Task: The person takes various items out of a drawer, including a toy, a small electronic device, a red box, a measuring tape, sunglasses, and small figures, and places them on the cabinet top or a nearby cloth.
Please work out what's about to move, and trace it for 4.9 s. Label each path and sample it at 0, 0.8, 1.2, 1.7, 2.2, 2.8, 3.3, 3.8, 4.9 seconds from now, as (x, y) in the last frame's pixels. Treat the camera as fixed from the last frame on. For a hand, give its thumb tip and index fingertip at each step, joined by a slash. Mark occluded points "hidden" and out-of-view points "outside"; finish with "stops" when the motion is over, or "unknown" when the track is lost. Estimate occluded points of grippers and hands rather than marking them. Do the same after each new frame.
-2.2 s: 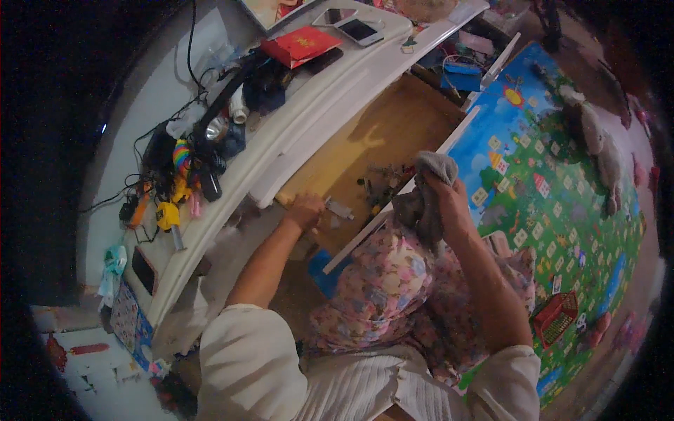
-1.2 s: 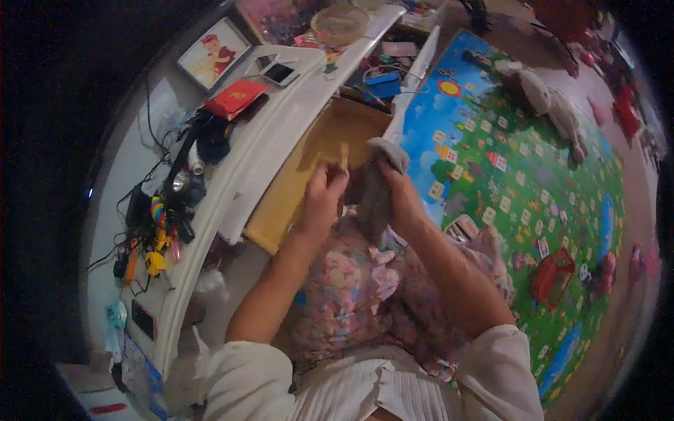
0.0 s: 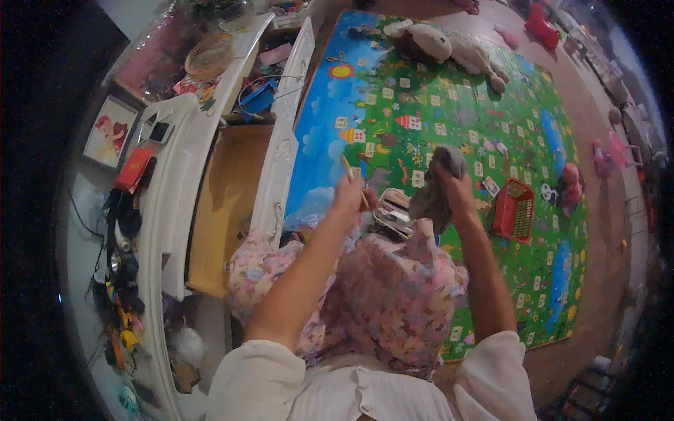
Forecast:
gray cleaning cloth: (439, 183) (377, 147) (235, 227) (254, 194) (276, 177) (270, 158) (269, 162) (258, 167) (272, 144)
left hand: (361, 174)/(364, 180) (352, 139)/(373, 141) (237, 237)/(227, 222) (251, 265)/(250, 254) (262, 251)/(261, 235) (255, 238)/(254, 231) (246, 246)/(244, 239) (245, 254)/(243, 249) (219, 256)/(229, 255)
right hand: (434, 164)/(434, 157) (377, 126)/(373, 115) (228, 215)/(227, 201) (240, 164)/(247, 158) (274, 140)/(275, 137) (274, 117)/(272, 118) (268, 127)/(268, 129) (255, 135)/(256, 137) (280, 112)/(272, 115)

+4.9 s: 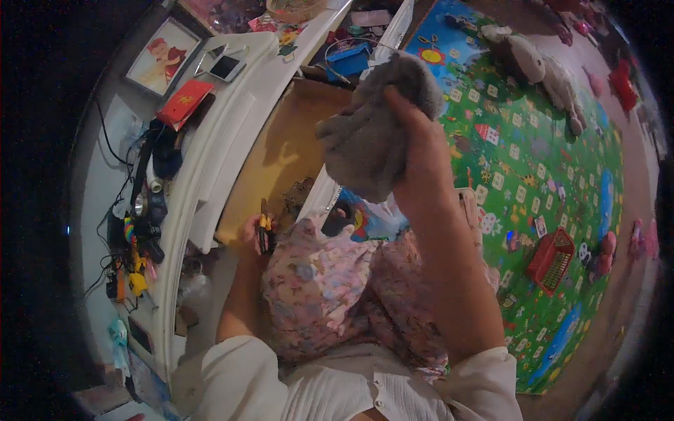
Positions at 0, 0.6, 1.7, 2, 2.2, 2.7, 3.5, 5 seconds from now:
gray cleaning cloth: (374, 126) (331, 140) (305, 192) (297, 208) (292, 203) (344, 159) (342, 160) (357, 149)
yellow and black pliers: (264, 224) (246, 218) (222, 226) (222, 243) (226, 227) (257, 218) (252, 226) (252, 226)
left hand: (257, 215)/(268, 215) (246, 207)/(258, 200) (252, 224)/(252, 210) (264, 227)/(262, 205) (265, 228)/(266, 205) (279, 218)/(269, 210) (316, 210)/(321, 198) (328, 209)/(334, 201)
right hand: (397, 93)/(381, 91) (326, 123)/(327, 108) (297, 190)/(295, 172) (291, 218)/(281, 195) (292, 209)/(285, 189) (330, 166)/(339, 147) (340, 151)/(354, 131) (358, 135)/(369, 117)

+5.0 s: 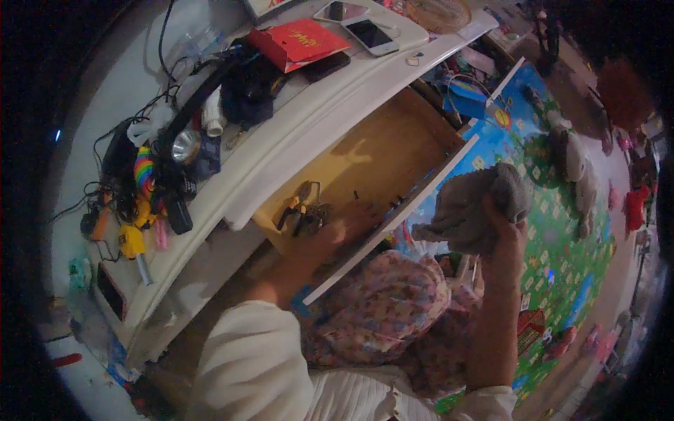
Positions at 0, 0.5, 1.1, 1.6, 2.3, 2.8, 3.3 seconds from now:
gray cleaning cloth: (476, 207) (477, 216) (455, 215) (429, 222) (411, 260) (518, 250) (492, 263)
small metal scissors: hidden hidden hidden hidden (314, 207) (351, 210) (448, 222)
left hand: (372, 222)/(380, 217) (319, 208)/(320, 201) (312, 209)/(321, 197) (345, 234)/(347, 210) (310, 207)/(308, 206) (333, 208)/(351, 198) (444, 212)/(458, 209)
right hand: (490, 200)/(495, 183) (488, 208)/(489, 188) (458, 209)/(460, 187) (419, 226)/(418, 203) (415, 278)/(417, 248) (535, 248)/(540, 227) (502, 251)/(500, 238)

